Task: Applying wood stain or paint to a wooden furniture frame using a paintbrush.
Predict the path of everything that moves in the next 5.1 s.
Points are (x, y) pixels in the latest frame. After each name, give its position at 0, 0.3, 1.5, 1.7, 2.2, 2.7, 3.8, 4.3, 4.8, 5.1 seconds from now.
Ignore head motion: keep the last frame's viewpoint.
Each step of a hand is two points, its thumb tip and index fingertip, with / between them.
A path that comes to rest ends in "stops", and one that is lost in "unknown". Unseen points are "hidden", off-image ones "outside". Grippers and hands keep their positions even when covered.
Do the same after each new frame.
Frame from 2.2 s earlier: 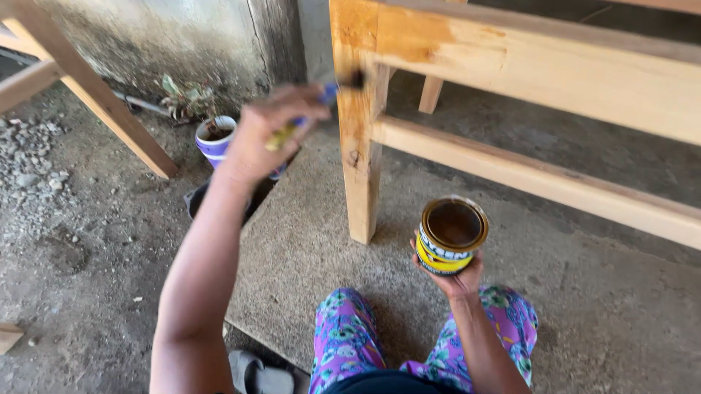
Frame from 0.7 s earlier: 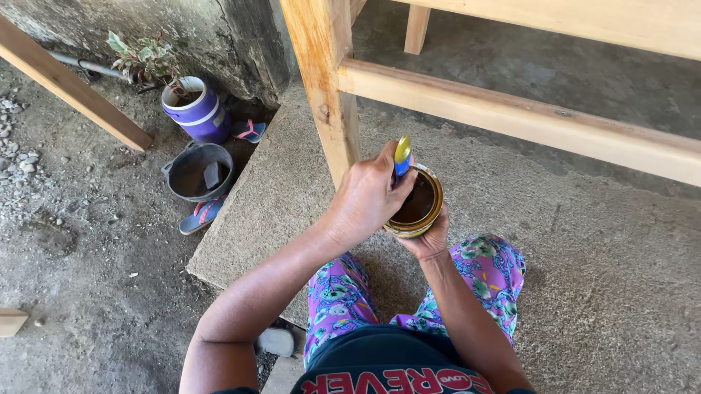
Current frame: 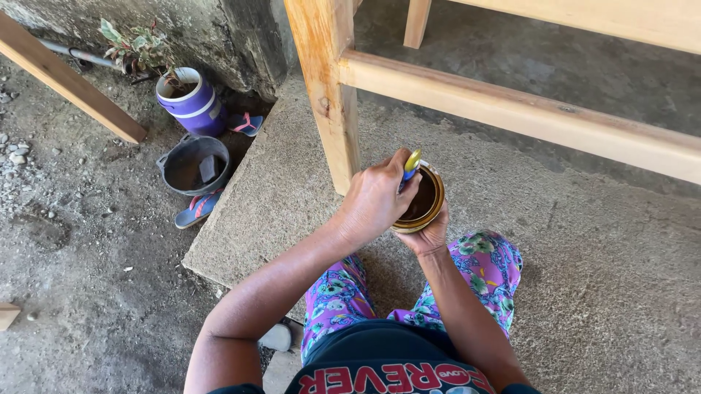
paintbrush with blue and yellow handle: (409, 175) (404, 162) (384, 167) (383, 167) (384, 170) (356, 176) (378, 180) (408, 182) (416, 179) (430, 187)
open yellow can of wood stain: (416, 200) (416, 195) (417, 183) (418, 181) (420, 181) (422, 180) (422, 175) (448, 184) (457, 198) (465, 194)
left hand: (417, 178)/(406, 163) (418, 165)/(407, 150) (389, 172)/(384, 161) (389, 172)/(382, 160) (385, 176)/(378, 163) (362, 183)/(361, 170) (374, 193)/(373, 178) (401, 196)/(403, 178) (411, 186)/(413, 178) (424, 198)/(427, 185)
right hand: (439, 192)/(416, 175) (443, 193)/(417, 172) (451, 190)/(412, 163) (452, 190)/(413, 163) (452, 190)/(414, 163) (453, 189)/(416, 163) (457, 181)/(421, 162) (485, 189)/(451, 170) (494, 208)/(457, 185) (502, 209)/(465, 183)

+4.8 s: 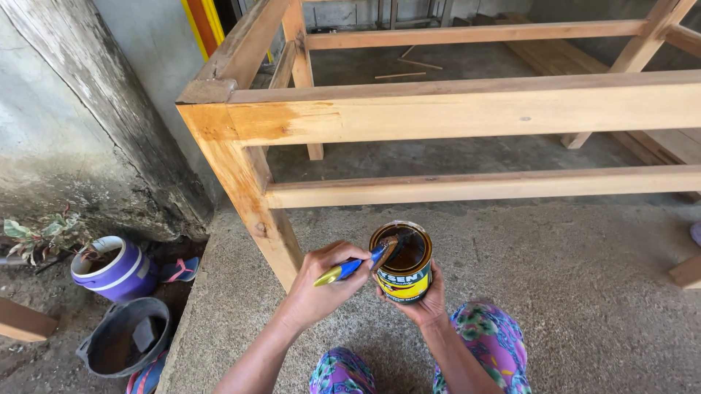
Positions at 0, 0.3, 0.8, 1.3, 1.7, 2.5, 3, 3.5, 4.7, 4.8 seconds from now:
paintbrush with blue and yellow handle: (368, 259) (381, 262) (390, 261) (379, 254) (379, 231) (371, 261) (189, 212) (262, 294) (267, 293) (246, 267)
open yellow can of wood stain: (402, 260) (407, 255) (413, 250) (413, 244) (417, 243) (411, 247) (389, 260) (393, 259) stops
left hand: (367, 266)/(365, 260) (380, 272)/(378, 262) (392, 268)/(388, 257) (385, 261)/(381, 250) (374, 237)/(369, 229) (374, 267)/(369, 260) (173, 230)/(171, 230) (252, 301)/(253, 304) (258, 295)/(257, 299) (239, 270)/(237, 272)
right hand: (432, 258)/(397, 250) (438, 257)/(402, 246) (442, 252)/(406, 241) (444, 247)/(403, 236) (450, 246)/(402, 230) (442, 250)/(399, 236) (418, 261)/(372, 250) (423, 261)/(376, 252) (424, 262)/(381, 255) (424, 264)/(382, 255)

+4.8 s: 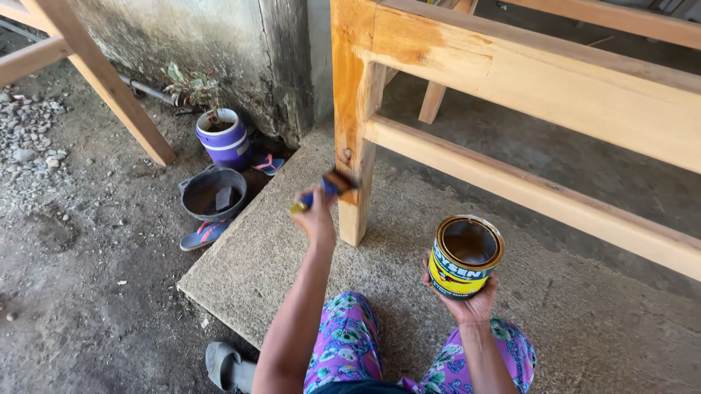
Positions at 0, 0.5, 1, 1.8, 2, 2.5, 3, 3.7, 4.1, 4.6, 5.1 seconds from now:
paintbrush with blue and yellow handle: (326, 189) (324, 153) (309, 121) (343, 101) (334, 151) (337, 127) (321, 72) (324, 174) (332, 158) (330, 216) (327, 193)
left hand: (319, 189)/(317, 190) (313, 164)/(307, 166) (305, 119)/(303, 117) (335, 124)/(329, 122) (330, 160)/(325, 160) (335, 143)/(335, 143) (322, 89)/(319, 87) (320, 175)/(318, 176) (322, 168)/(319, 172) (324, 212)/(321, 213) (321, 189)/(319, 189)

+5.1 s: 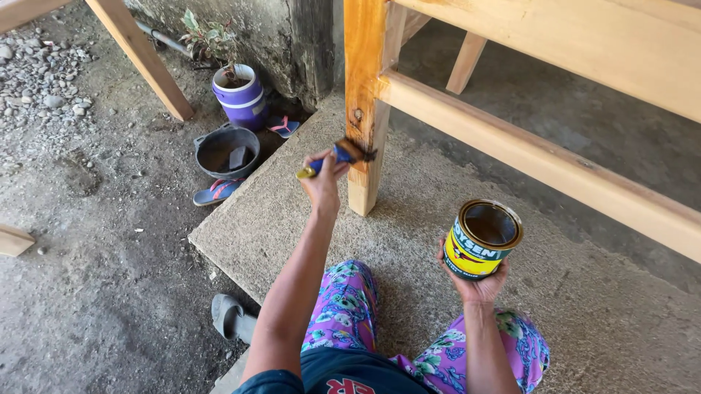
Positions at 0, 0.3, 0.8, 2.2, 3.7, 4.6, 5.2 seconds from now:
paintbrush with blue and yellow handle: (336, 159) (316, 114) (341, 187) (342, 160) (343, 217) (291, 31) (335, 153)
left hand: (330, 154)/(328, 154) (310, 115)/(307, 112) (332, 190)/(330, 190) (338, 173)/(338, 174) (336, 217)/(331, 217) (267, 50)/(258, 41) (330, 156)/(331, 154)

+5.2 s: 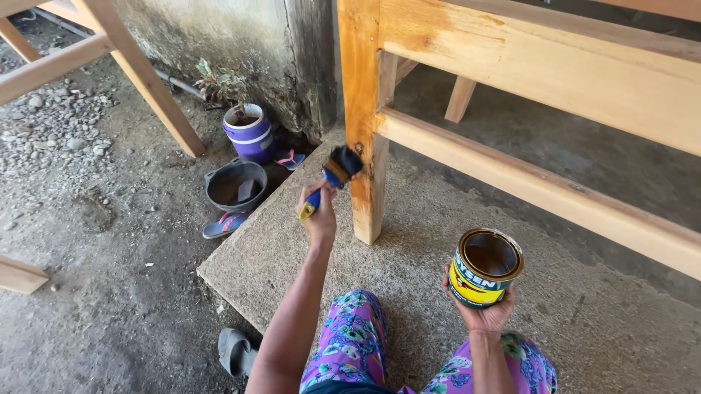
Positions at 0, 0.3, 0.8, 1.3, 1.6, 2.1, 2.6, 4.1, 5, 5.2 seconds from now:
paintbrush with blue and yellow handle: (331, 182) (334, 167) (300, 64) (339, 210) (342, 220) (302, 112) (348, 216) (344, 222) (340, 247) (345, 244)
left hand: (326, 185)/(327, 183) (331, 165)/(332, 162) (282, 76)/(277, 71) (330, 209)/(328, 208) (338, 209)/(335, 209) (290, 128)/(287, 123) (343, 225)/(345, 224) (338, 225)/(337, 223) (335, 244)/(334, 246) (342, 241)/(340, 243)

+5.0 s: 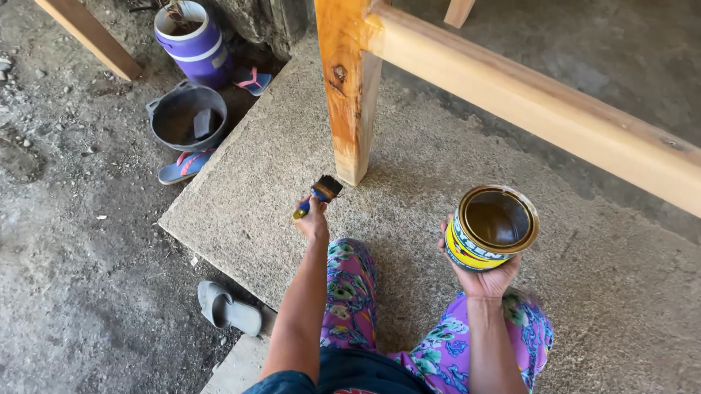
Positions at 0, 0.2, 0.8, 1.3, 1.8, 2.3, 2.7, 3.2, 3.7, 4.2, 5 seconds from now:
paintbrush with blue and yellow handle: (318, 197) (324, 193) (302, 187) (376, 191) (477, 204) (471, 209) (475, 222) (478, 219) (483, 220) (433, 211) (390, 209)
open yellow can of wood stain: (490, 228) (483, 225) (480, 222) (468, 226) (452, 227) (453, 229) (459, 228) (458, 227) (460, 230) (465, 230) (459, 220)
left hand: (311, 194)/(310, 196) (320, 190)/(318, 192) (292, 187)/(289, 189) (371, 185)/(370, 173) (484, 196)/(475, 190) (484, 207)/(479, 200) (492, 224)/(483, 214) (495, 224)/(485, 212) (499, 227)/(488, 215) (439, 212)/(437, 207) (380, 200)/(380, 197)
right hand: (521, 251)/(478, 205) (514, 248)/(476, 202) (509, 246)/(471, 199) (505, 247)/(474, 201) (491, 234)/(464, 206) (492, 233)/(463, 206) (492, 234)/(466, 208) (490, 234)/(466, 209) (493, 235)/(466, 206) (503, 244)/(471, 204) (494, 236)/(461, 200)

